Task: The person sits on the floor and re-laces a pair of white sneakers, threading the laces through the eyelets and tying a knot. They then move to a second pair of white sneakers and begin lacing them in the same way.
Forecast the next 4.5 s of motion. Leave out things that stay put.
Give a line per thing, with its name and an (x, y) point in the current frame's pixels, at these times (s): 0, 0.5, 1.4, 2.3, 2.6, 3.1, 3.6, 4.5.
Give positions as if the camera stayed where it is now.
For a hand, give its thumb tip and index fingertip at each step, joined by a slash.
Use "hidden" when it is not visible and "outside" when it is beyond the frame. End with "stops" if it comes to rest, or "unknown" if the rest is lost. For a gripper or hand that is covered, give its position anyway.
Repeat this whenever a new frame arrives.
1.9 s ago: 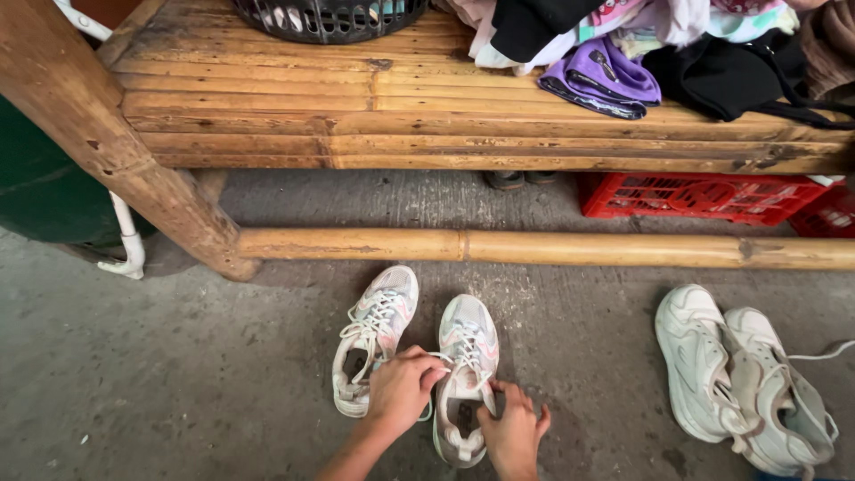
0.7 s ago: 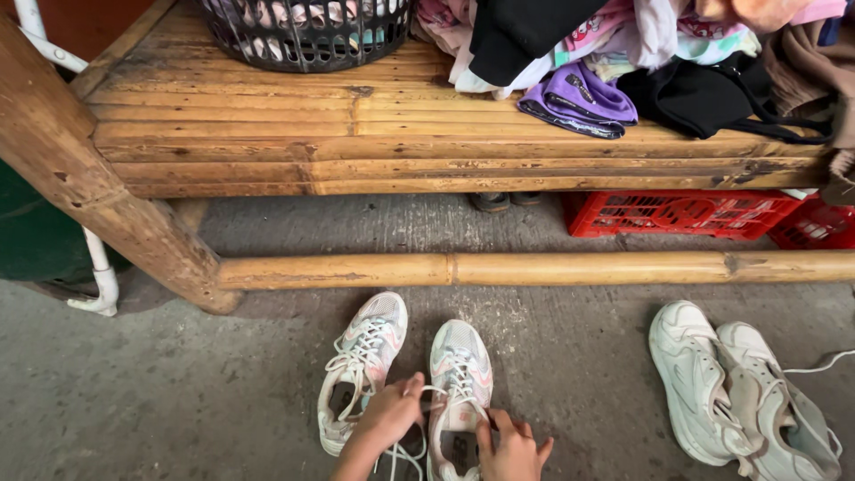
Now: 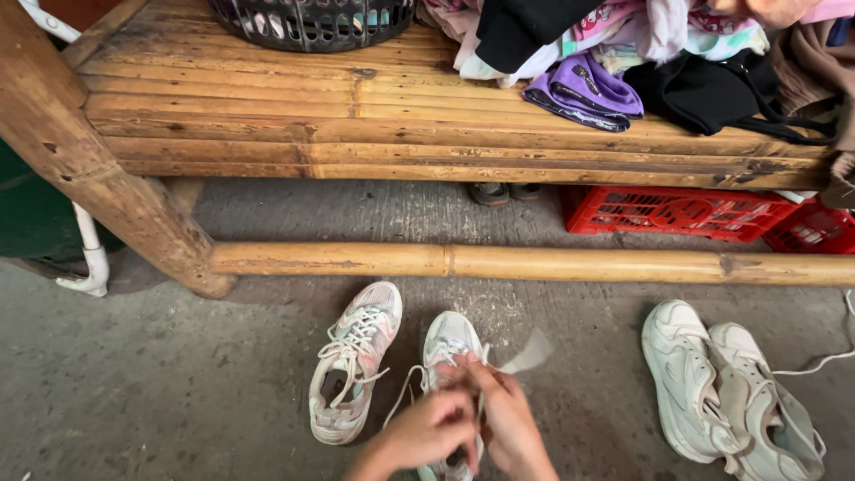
white and pink sneaker: (449, 363) (449, 363) (451, 384) (446, 382) (445, 383) (450, 388) (452, 384) (457, 380)
off-white shoelace: (468, 374) (449, 382) (450, 391) (457, 394) (470, 402) (476, 401) (462, 397) (459, 395)
left hand: (472, 429)/(469, 436) (436, 366)/(466, 379) (460, 417)/(457, 415) (462, 415)/(458, 407) (444, 401)/(439, 383) (419, 402)/(420, 393) (417, 399)/(411, 395) (440, 398)/(437, 391)
right hand: (479, 361)/(458, 373) (478, 393)/(469, 409) (479, 410)/(480, 403) (489, 403)/(482, 401) (513, 392)/(511, 389) (565, 385)/(549, 389) (499, 415)/(492, 404) (491, 412)/(492, 398)

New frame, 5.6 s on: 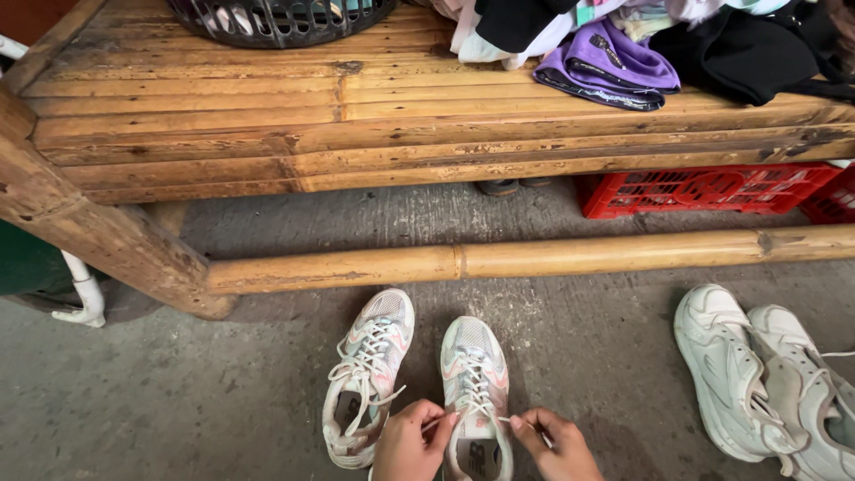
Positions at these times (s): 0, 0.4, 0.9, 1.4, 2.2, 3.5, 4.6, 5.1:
left hand: (452, 415)/(440, 419) (464, 425)/(454, 429) (443, 370)/(456, 390) (457, 405)/(445, 407) (472, 436)/(450, 404) (466, 432)/(448, 382) (455, 448)/(444, 395) (453, 451)/(444, 398)
right hand: (516, 423)/(519, 430) (555, 408)/(525, 403) (555, 371)/(529, 384) (526, 393)/(524, 418) (489, 437)/(511, 407) (497, 432)/(512, 402) (498, 447)/(514, 408) (503, 452)/(514, 413)

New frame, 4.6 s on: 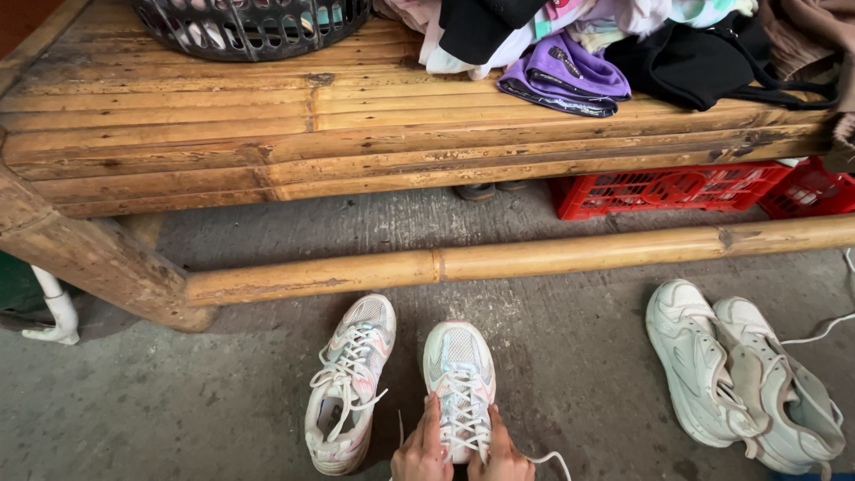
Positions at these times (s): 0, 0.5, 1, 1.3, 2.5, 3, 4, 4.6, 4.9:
off-white shoelace: (464, 414) (464, 414) (464, 414) (464, 414) (458, 414) (467, 398) (465, 383) (453, 397) (453, 393)
left hand: (440, 448)/(428, 396) (438, 451)/(427, 399) (435, 448)/(425, 399) (436, 453)/(425, 399) (419, 420)/(400, 425) (450, 372)/(461, 378) (466, 408)/(446, 362) (435, 383)/(453, 373) (449, 389)/(462, 383)
right hand: (483, 445)/(497, 406) (487, 449)/(496, 410) (485, 448)/(496, 408) (485, 451)/(496, 408) (507, 414)/(516, 420) (502, 370)/(480, 373) (481, 371)/(469, 359) (479, 413)/(468, 398) (468, 412)/(461, 395)

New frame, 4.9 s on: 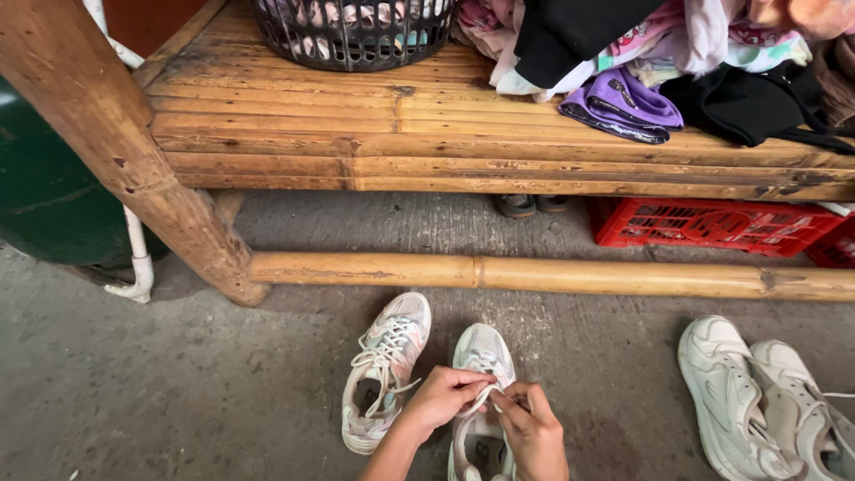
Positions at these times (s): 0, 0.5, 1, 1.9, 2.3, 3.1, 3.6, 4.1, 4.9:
off-white shoelace: (488, 390) (478, 389) (480, 404) (498, 394) (504, 392) (499, 383) (481, 386) (472, 385) (452, 377)
left hand: (483, 387)/(495, 383) (461, 389)/(468, 382) (428, 390)/(437, 386) (488, 383)/(495, 386) (495, 392)/(492, 385) (497, 401)/(481, 369) (484, 403)/(482, 373) (470, 384)/(476, 375) (400, 417)/(383, 400)
right hand: (501, 410)/(496, 392) (502, 422)/(493, 401) (541, 425)/(534, 420) (517, 387)/(514, 371) (522, 381)/(532, 372) (510, 381)/(495, 370) (499, 405)/(493, 383) (494, 403)/(494, 379) (493, 463)/(519, 428)

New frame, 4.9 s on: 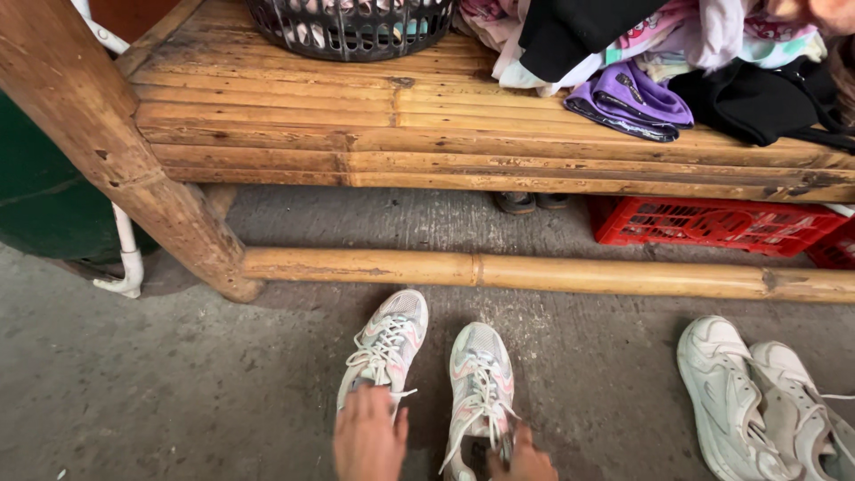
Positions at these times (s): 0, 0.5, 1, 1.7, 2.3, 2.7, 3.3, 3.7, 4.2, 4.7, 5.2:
white and pink sneaker: (382, 363) (390, 364) (339, 361) (193, 373) (272, 389) stops
white and pink sneaker: (481, 400) (452, 377) (408, 366) (253, 379) (341, 392) stops
plain white sneaker: (723, 398) (723, 398) (723, 398) (723, 398) (723, 398) (723, 398) (723, 398) (510, 317) (492, 368) (435, 374) (438, 380)
plain white sneaker: (799, 410) (799, 410) (799, 410) (799, 410) (799, 410) (799, 410) (561, 308) (559, 306) (553, 357) (487, 380) (486, 387)
left hand: (405, 414)/(388, 397) (440, 408)/(405, 411) (390, 400)/(367, 389) (276, 402)/(239, 403) (374, 378)/(359, 367) (410, 382)/(400, 369) (464, 392)/(454, 377) (464, 387)/(454, 376) (461, 395)/(446, 357) (434, 421)/(426, 370) (446, 413)/(440, 379)
right hand: (497, 459)/(524, 425) (477, 410)/(482, 392) (426, 394)/(443, 373) (304, 431)/(319, 385) (431, 372)/(432, 353) (510, 337)/(525, 318) (539, 336)/(598, 311) (545, 340)/(582, 303) (534, 396)/(566, 367) (445, 432)/(493, 401) (499, 428)/(502, 415)

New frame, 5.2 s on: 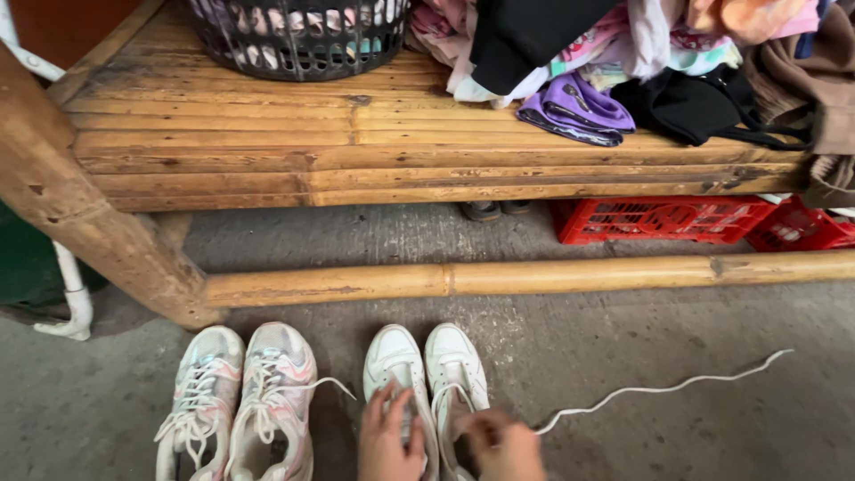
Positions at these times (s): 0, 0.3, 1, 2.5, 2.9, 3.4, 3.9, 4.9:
long white shoelace: (621, 391) (622, 395) (589, 393) (536, 378) (538, 383) (458, 406) (509, 390) (480, 424)
left hand: (416, 421)/(409, 387) (476, 407)/(481, 365) (489, 452)/(484, 451) (473, 438)/(495, 464) (467, 431)/(503, 448) (453, 357)/(482, 366) (508, 405)/(518, 421) (463, 392)/(470, 390)
right hand: (472, 431)/(474, 417) (547, 409)/(553, 424) (574, 396)/(563, 393) outside/(472, 441) (508, 421)/(501, 408) (484, 472)/(470, 460) (521, 373)/(488, 404) (498, 459)/(496, 449)

